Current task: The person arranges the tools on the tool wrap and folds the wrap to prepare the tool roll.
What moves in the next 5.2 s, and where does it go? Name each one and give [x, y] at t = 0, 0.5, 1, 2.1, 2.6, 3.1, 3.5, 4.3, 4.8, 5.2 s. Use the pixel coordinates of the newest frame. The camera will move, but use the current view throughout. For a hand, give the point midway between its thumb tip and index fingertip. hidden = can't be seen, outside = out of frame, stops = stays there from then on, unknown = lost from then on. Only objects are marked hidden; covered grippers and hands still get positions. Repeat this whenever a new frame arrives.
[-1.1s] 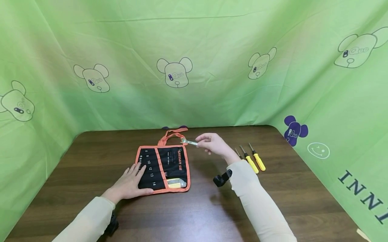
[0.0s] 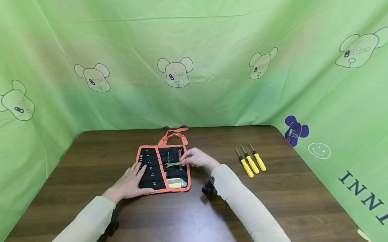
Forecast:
small metal wrench: [176, 164] [174, 165] [173, 166] [174, 166] [173, 167] [168, 167] stops
right hand: [191, 162] [188, 165] [184, 166] [193, 164] [195, 167] [186, 167] [182, 167] [188, 150] [203, 137] [221, 135]

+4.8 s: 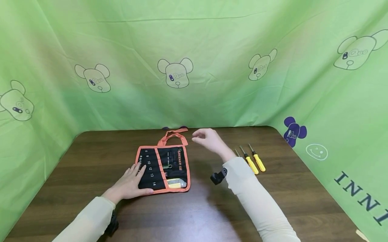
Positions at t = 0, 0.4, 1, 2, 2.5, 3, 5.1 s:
yellow-handled screwdriver: [238, 154] [238, 154] [238, 154] [244, 164] [243, 164] [241, 164] [194, 150]
right hand: [203, 138] [220, 136] [241, 140] [252, 159] [251, 163] [250, 163] [204, 150]

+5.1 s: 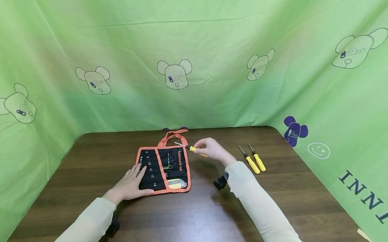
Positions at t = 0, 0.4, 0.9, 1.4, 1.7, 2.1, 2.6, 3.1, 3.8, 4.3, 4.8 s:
yellow-handled screwdriver: [192, 149] [184, 153] [180, 158] [178, 160] [178, 160] [178, 160] [171, 160] [169, 160] stops
right hand: [204, 150] [197, 154] [193, 158] [190, 160] [190, 160] [190, 160] [186, 160] [183, 160] [182, 160] stops

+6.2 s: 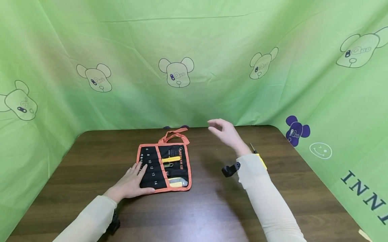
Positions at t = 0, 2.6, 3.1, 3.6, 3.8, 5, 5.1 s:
yellow-handled screwdriver: hidden [248, 155] [241, 150] [231, 140] [226, 136] [190, 138] [189, 138]
right hand: [219, 126] [255, 152] [249, 146] [237, 137] [233, 134] [198, 135] [196, 136]

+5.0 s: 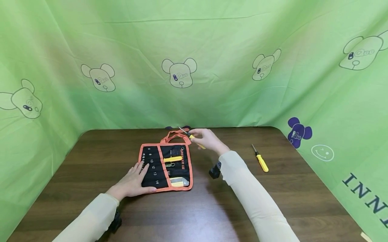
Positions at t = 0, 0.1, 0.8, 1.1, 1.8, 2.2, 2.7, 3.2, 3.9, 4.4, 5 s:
yellow-handled screwdriver: [192, 138] [191, 138] [183, 149] [181, 152] [172, 153] stops
right hand: [200, 136] [198, 136] [193, 149] [191, 153] [185, 153] [183, 152] [182, 154] [180, 153] [181, 150] [195, 134] [224, 125]

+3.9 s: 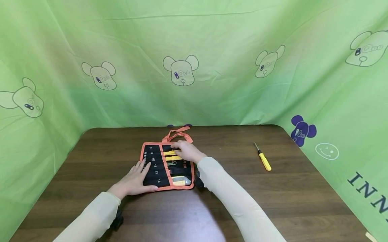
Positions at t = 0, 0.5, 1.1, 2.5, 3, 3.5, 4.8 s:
yellow-handled screwdriver: [263, 157] [263, 157] [263, 157] [263, 157] [263, 157] [263, 157] [257, 128]
right hand: [183, 149] [196, 132] [226, 123] [274, 150] [274, 159] [275, 160] [270, 131]

